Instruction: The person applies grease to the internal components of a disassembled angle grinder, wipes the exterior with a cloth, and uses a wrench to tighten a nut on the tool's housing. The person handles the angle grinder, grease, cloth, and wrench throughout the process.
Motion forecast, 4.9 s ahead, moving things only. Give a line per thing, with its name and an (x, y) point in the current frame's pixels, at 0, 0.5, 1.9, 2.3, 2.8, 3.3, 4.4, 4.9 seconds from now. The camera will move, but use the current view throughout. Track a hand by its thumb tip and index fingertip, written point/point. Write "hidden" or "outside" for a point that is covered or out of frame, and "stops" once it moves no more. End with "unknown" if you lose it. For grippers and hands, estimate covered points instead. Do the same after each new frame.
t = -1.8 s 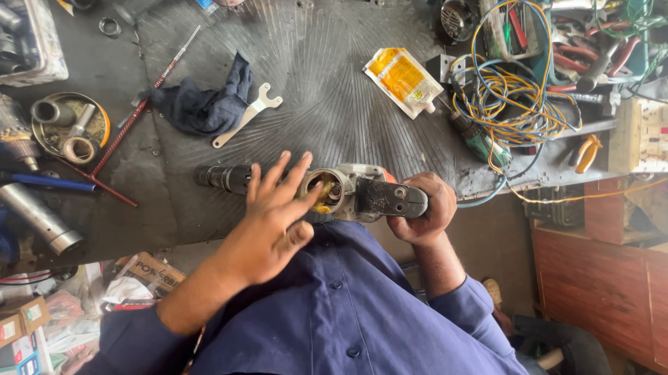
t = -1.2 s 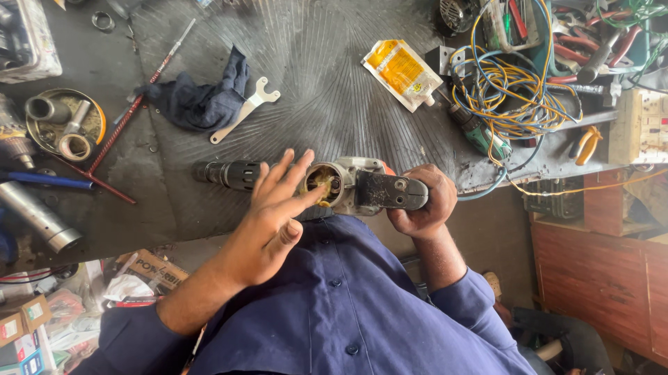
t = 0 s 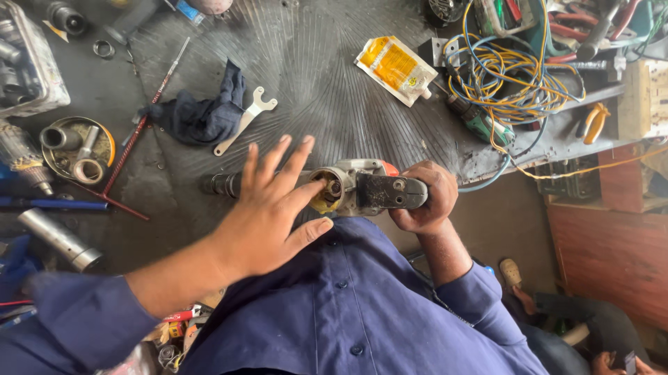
red and grey power tool: (352, 189) (353, 182) (344, 174) (346, 174) (347, 174) (339, 180) (331, 115) (331, 115)
yellow and white grease pouch: (397, 70) (397, 70) (397, 70) (397, 70) (397, 70) (397, 70) (471, 16) (310, 170)
left hand: (331, 227)/(321, 182) (358, 240)/(338, 190) (312, 234)/(319, 177) (298, 250)/(312, 192) (352, 232)/(314, 155) (326, 238)/(312, 166) (296, 98)/(222, 75) (310, 192)/(315, 183)
right hand: (393, 191)/(408, 173) (397, 182)/(415, 166) (388, 172)/(410, 150) (386, 173)/(407, 150) (384, 176)/(404, 152) (388, 192)/(396, 158) (457, 55)/(466, 25) (324, 195)/(323, 177)

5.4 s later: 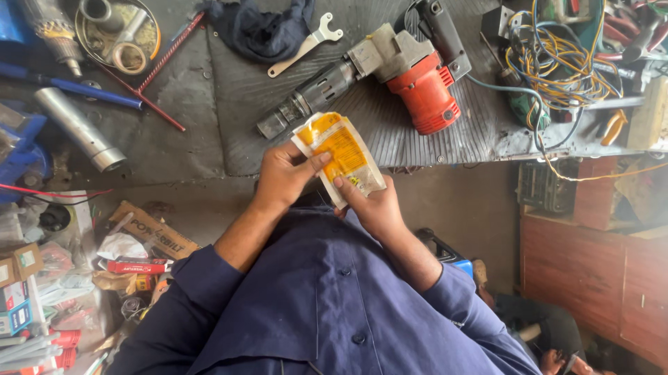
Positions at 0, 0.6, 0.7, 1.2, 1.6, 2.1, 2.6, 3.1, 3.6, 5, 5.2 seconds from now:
red and grey power tool: (397, 57) (397, 57) (397, 57) (397, 57) (397, 57) (397, 57) (397, 57) (397, 57) (397, 57) (397, 57) (380, 60)
yellow and white grease pouch: (338, 156) (322, 165) (324, 163) (308, 158) (309, 169) (309, 167) (314, 157) (325, 168) (344, 187) outside outside
left hand: (327, 155)/(330, 151) (288, 140)/(284, 145) (280, 132)/(279, 136) (323, 167)/(324, 143) (296, 148)/(292, 147) (281, 139)/(277, 139) (315, 184)/(321, 136) (339, 178)/(343, 144) (356, 172)/(355, 161) (375, 109)/(376, 87) (367, 127)/(365, 108)
right hand: (338, 181)/(334, 178) (328, 198)/(323, 188) (328, 198)/(321, 188) (318, 190)/(314, 186) (314, 195)/(310, 190) (319, 198)/(316, 191) (323, 199)/(321, 179) (331, 189)/(321, 189) (348, 208)/(343, 208) (458, 1)/outside (391, 24)/(405, 4)

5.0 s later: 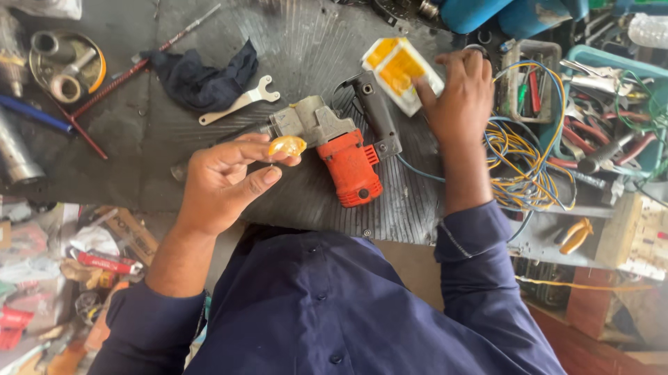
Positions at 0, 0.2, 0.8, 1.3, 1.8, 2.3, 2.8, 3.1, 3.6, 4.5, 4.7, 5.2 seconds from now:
red and grey power tool: (318, 125) (321, 124) (323, 185) (319, 216) (318, 217) (319, 217) (320, 220) (321, 217) (322, 218) (319, 221) (320, 222) (316, 235)
left hand: (276, 175)/(280, 154) (267, 190)/(268, 172) (262, 194)/(267, 181) (282, 247)/(273, 198) (272, 259)/(281, 220) (280, 241)/(278, 205) (267, 261)/(296, 220) (280, 287)/(298, 218) (288, 282)/(303, 214) (264, 264)/(292, 208) (270, 292)/(302, 231) (250, 224)/(282, 216)
right hand: (416, 80)/(437, 67) (353, 89)/(373, 73) (362, 186)/(392, 155) (363, 225)/(387, 202) (371, 226)/(392, 205) (370, 225)/(392, 205) (363, 227)/(387, 208) (366, 229)/(391, 210) (368, 231)/(394, 211) (365, 231)/(390, 212) (366, 234)/(390, 215) (363, 250)/(384, 229)

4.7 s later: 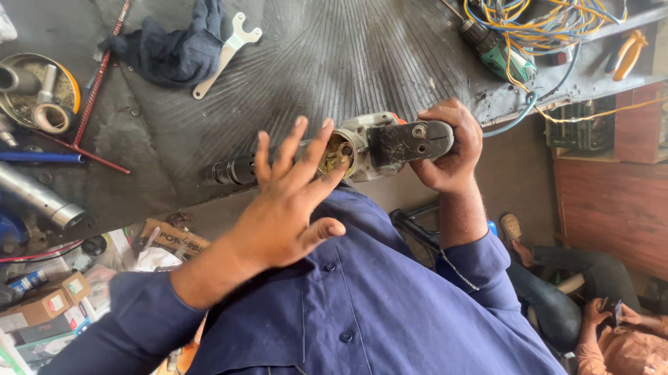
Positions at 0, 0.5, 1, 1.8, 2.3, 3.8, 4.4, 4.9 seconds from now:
red and grey power tool: (362, 148) (363, 162) (360, 173) (357, 149) (355, 139) (360, 135) (371, 131) (370, 144)
left hand: (345, 231)/(345, 167) (292, 181)/(318, 161) (311, 151)/(326, 143) (310, 187)/(312, 163) (320, 173)/(310, 125) (316, 208)/(321, 148) (390, 99)/(370, 32) (399, 120)/(384, 52)
right hand: (408, 145)/(425, 116) (411, 162)/(424, 133) (403, 163)/(422, 133) (400, 143)/(421, 116) (404, 136)/(417, 101) (409, 124)/(422, 95) (385, 112)/(420, 90) (391, 120)/(419, 112)

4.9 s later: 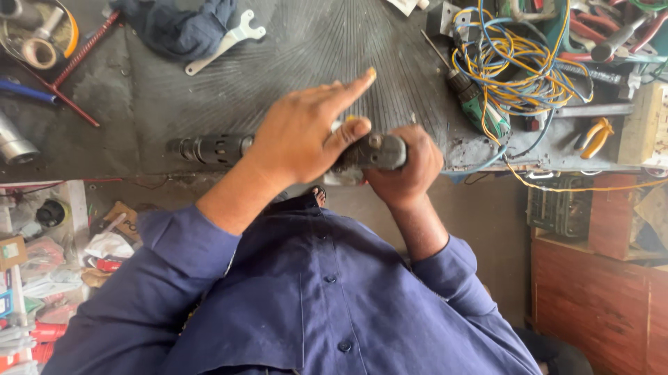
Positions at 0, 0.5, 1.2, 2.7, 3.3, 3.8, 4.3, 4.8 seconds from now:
red and grey power tool: (344, 156) (343, 157) (343, 118) (327, 96) (322, 98) (330, 100) (345, 115) (327, 107)
left hand: (369, 129)/(370, 69) (383, 132)/(393, 86) (386, 95)/(383, 47) (313, 43)/(354, 19) (267, 31)/(345, 4) (266, 45)/outside (383, 94)/outside outside
right hand: (369, 139)/(395, 135) (379, 142)/(408, 142) (393, 99)/(435, 100) (356, 107)/(378, 80) (357, 108)/(378, 79) (374, 109)/(395, 82) (370, 111)/(396, 99) (366, 117)/(392, 104)

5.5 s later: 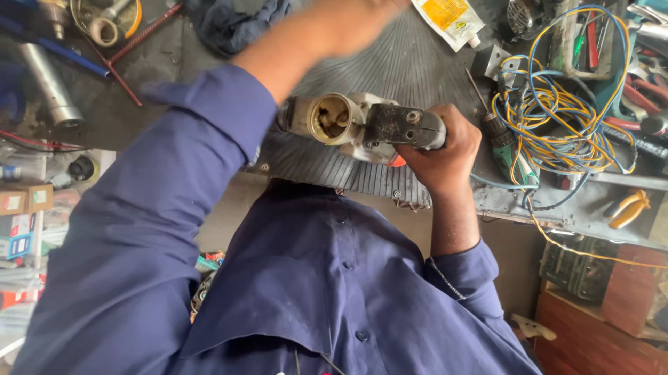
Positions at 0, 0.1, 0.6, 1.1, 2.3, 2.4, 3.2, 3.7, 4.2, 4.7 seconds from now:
red and grey power tool: (358, 123) (357, 123) (360, 102) (293, 88) stops
dark blue cloth: (235, 23) (235, 23) (201, 20) (184, 90) (141, 144) (146, 127) (81, 122) outside (177, 140) (289, 108)
left hand: (403, 3)/outside outside/(318, 2) (202, 4)/(194, 29) (259, 72)/(294, 79) (230, 152)/(243, 126) (213, 136)/(225, 114) (241, 142)/(245, 116) (209, 71)/(192, 55) (280, 139)/(291, 132) (292, 186)/(315, 160)
right hand: (397, 135)/(424, 122) (396, 135)/(424, 122) (416, 105)/(453, 99) (279, 149)/(276, 120) (251, 168)/(278, 113) (280, 156)/(289, 122) (255, 100)/(263, 84) (236, 187)/(242, 148) (248, 159)/(275, 124) (386, 102)/(369, 97)

